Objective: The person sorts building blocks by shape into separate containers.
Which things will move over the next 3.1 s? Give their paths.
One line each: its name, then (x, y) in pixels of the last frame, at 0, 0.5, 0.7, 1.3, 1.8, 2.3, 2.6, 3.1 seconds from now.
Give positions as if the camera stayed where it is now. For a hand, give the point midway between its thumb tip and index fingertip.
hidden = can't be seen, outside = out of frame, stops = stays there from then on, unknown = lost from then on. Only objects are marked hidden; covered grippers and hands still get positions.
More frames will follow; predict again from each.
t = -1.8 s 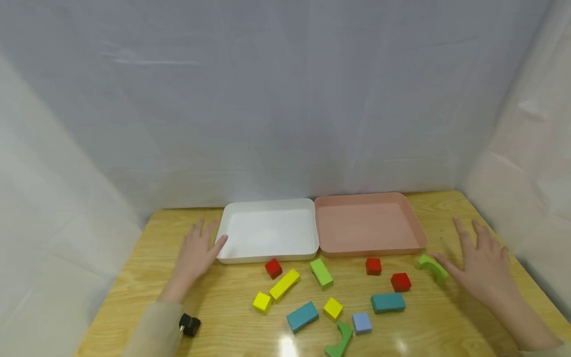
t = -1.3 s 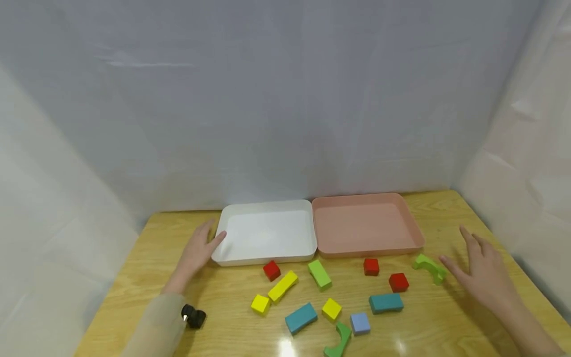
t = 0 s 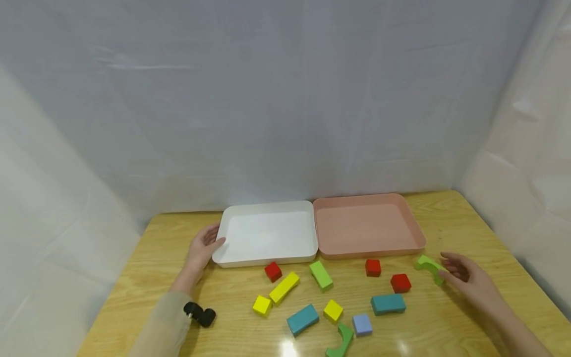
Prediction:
light green arch block: (430, 266) (432, 266) (431, 265) (432, 264) (424, 253) (410, 239) (399, 235) (382, 230)
right hand: (428, 259) (424, 263) (423, 262) (422, 259) (415, 248) (401, 236) (392, 232) (374, 226)

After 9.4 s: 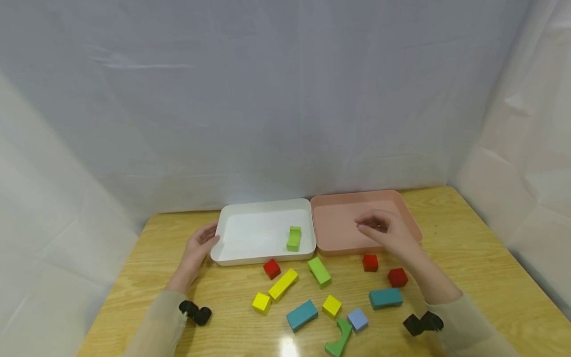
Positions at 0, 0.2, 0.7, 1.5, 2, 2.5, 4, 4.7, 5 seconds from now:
right hand: (347, 222) (350, 226) (359, 231) (368, 243) (373, 252) (377, 262) (384, 283) (385, 289) (384, 293)

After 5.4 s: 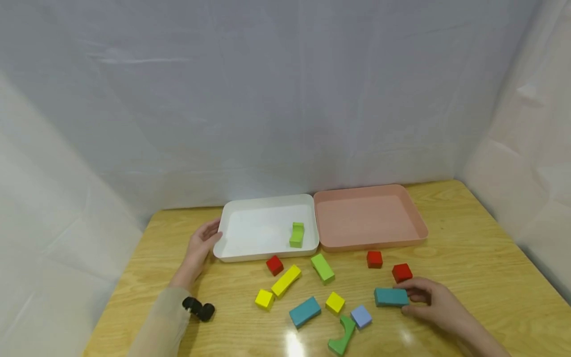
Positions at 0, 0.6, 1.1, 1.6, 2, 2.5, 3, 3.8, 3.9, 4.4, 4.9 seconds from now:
teal arch block: (392, 297) (392, 297) (391, 292) (389, 285) (384, 274) (378, 260) (368, 249) (354, 236) (352, 235) (343, 232) (334, 228)
right hand: (387, 293) (387, 292) (386, 289) (384, 282) (380, 271) (374, 258) (363, 247) (349, 234) (348, 233) (340, 229) (331, 226)

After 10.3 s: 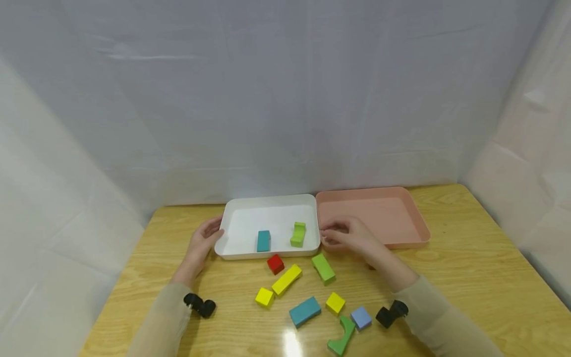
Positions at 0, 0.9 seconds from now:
right hand: (314, 228) (320, 244)

